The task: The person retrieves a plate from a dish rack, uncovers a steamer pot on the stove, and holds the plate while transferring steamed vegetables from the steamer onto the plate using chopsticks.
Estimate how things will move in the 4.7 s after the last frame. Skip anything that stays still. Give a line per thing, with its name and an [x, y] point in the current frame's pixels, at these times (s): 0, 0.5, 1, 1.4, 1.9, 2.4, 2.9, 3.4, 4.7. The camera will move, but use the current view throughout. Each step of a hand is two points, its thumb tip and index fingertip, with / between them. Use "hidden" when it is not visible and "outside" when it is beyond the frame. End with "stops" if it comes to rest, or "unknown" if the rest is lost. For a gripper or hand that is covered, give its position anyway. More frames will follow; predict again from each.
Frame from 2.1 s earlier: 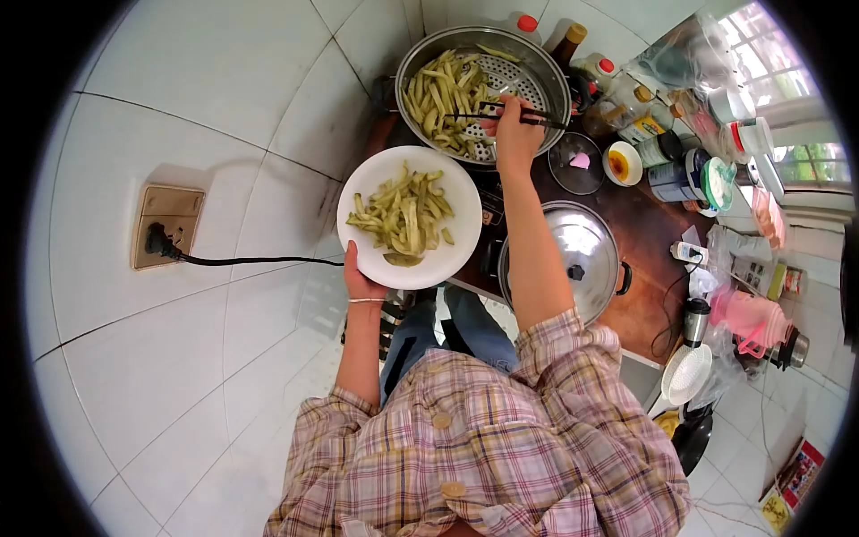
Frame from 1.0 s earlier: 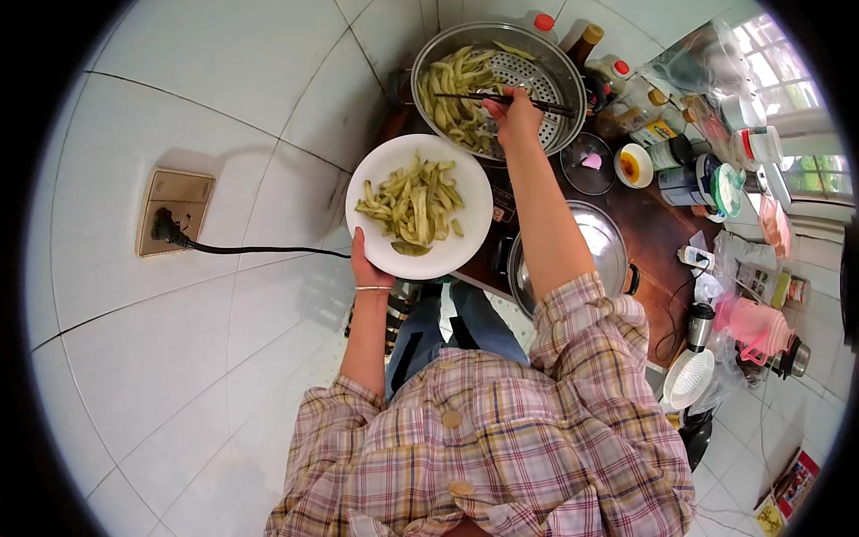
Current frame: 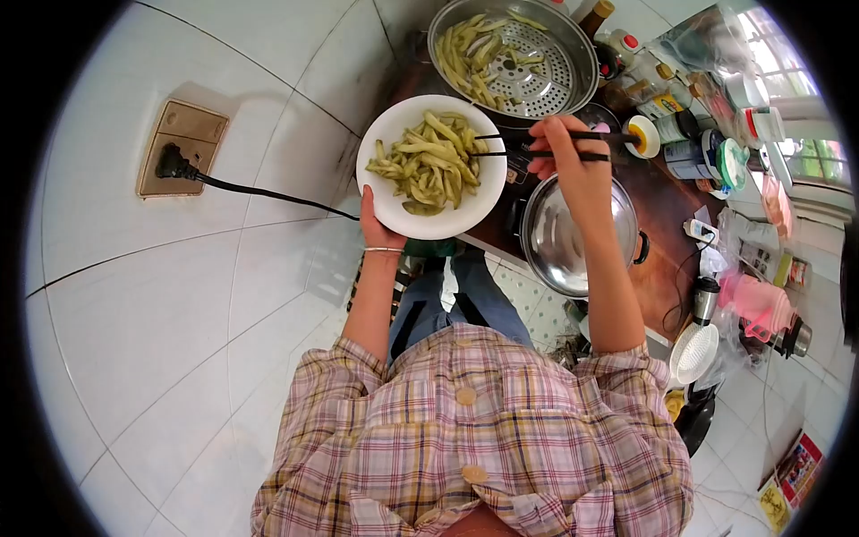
pair of black chopsticks: [548, 145] [576, 98] [530, 40] [547, 40] [538, 57] [504, 47] [516, 59] [525, 91] [521, 169]
bunch of steamed vegetable strips: hidden hidden hidden hidden [462, 57] [462, 57] [462, 57] [428, 95] [410, 172]
right hand: [550, 122]/[534, 135] [574, 77]/[556, 83] [540, 28]/[526, 32] [565, 29]/[546, 32] [548, 37]/[530, 45] [513, 31]/[499, 34] [531, 55]/[518, 54] [559, 74]/[537, 80] [528, 151]/[515, 166]

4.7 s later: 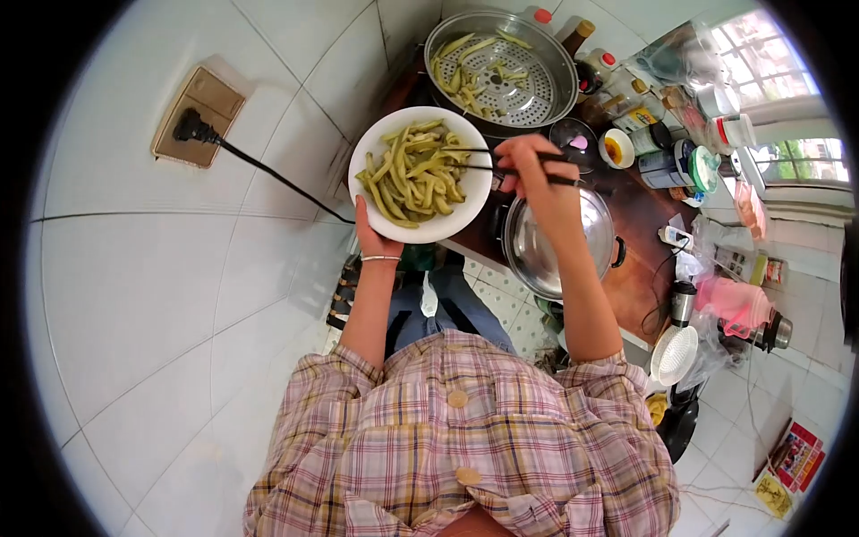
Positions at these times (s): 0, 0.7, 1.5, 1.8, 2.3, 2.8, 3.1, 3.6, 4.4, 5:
pair of black chopsticks: [510, 162] [515, 88] [537, 120] [524, 118] [575, 92] [534, 76] [523, 86] [529, 84] [523, 81] [528, 75]
right hand: [517, 146]/[504, 160] [512, 74]/[501, 80] [540, 102]/[525, 115] [516, 109]/[509, 108] [570, 78]/[564, 81] [523, 65]/[524, 63] [502, 78]/[502, 70] [519, 75]/[520, 76] [510, 69]/[510, 74] [520, 64]/[515, 68]

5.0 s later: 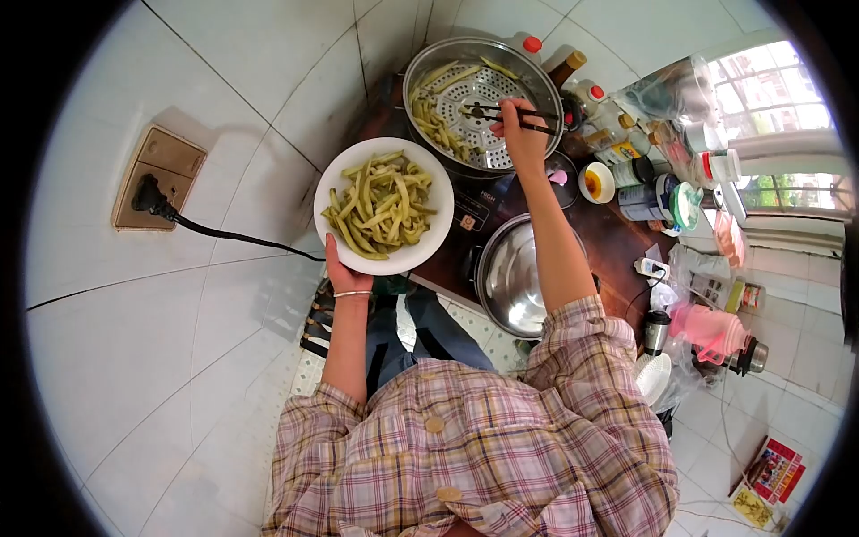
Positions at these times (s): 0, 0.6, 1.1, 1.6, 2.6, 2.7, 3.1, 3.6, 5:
pair of black chopsticks: [513, 115] [492, 178] [548, 124] [506, 185] [507, 73] [497, 72] [481, 76] [494, 153] [512, 88]
left hand: [330, 235]/[343, 216] [332, 234]/[346, 216] [339, 237]/[350, 222] [347, 236]/[359, 225] stops
right hand: [506, 103]/[499, 106] [493, 148]/[479, 156] [546, 111]/[538, 117] [489, 164]/[475, 172] [504, 59]/[496, 60] [496, 58]/[488, 57] [494, 57]/[485, 66] [487, 135]/[475, 147] [521, 71]/[511, 80]

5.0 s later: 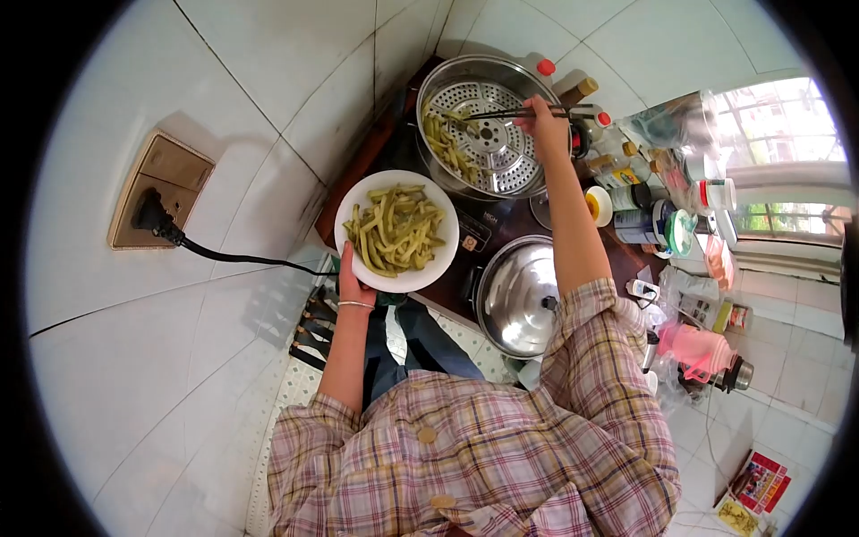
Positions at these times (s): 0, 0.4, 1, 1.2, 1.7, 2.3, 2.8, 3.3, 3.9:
pair of black chopsticks: [526, 113] [495, 202] [494, 142] [493, 141] [517, 150] [521, 164] [508, 157] [510, 199] [484, 124]
right hand: [536, 96]/[526, 105] [504, 176]/[491, 186] [497, 127]/[483, 127] [498, 126]/[484, 131] [546, 142]/[528, 144] [522, 153]/[509, 148] [517, 140]/[503, 147] [525, 181]/[502, 191] [477, 112]/[468, 118]

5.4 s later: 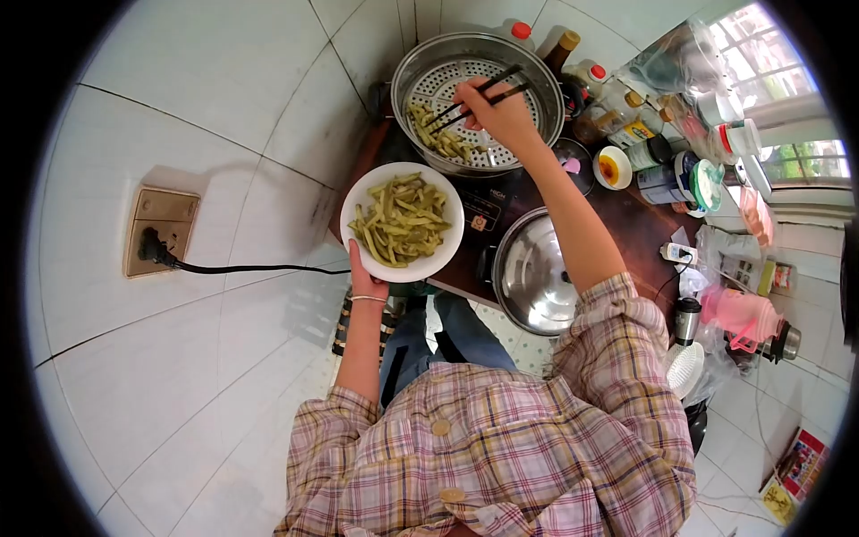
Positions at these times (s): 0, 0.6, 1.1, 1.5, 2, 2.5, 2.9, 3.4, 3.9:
pair of black chopsticks: [474, 101] [489, 114] [482, 146] [503, 136] [456, 213] [490, 133] [504, 136] [502, 182] [468, 117]
right hand: [461, 90]/[458, 101] [470, 108]/[469, 115] [484, 130]/[476, 135] [528, 121]/[512, 128] [455, 185]/[444, 192] [496, 118]/[487, 122] [526, 119]/[508, 126] [510, 159]/[490, 167] [472, 101]/[461, 106]

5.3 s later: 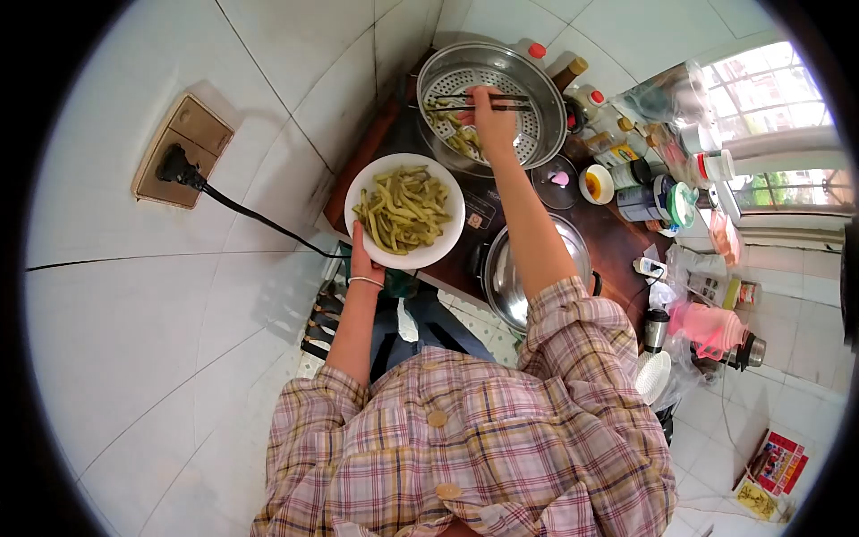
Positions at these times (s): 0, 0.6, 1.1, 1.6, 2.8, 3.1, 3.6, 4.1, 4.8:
pair of black chopsticks: [478, 102] [490, 100] [513, 124] [500, 121] [490, 113] [487, 105] [486, 158] [504, 115] [501, 114]
right hand: [481, 89]/[470, 93] [493, 88]/[483, 93] [532, 115]/[516, 120] [508, 107]/[497, 112] [487, 98]/[480, 104] [482, 92]/[476, 101] [495, 139]/[482, 151] [506, 101]/[497, 107] [502, 100]/[493, 107]

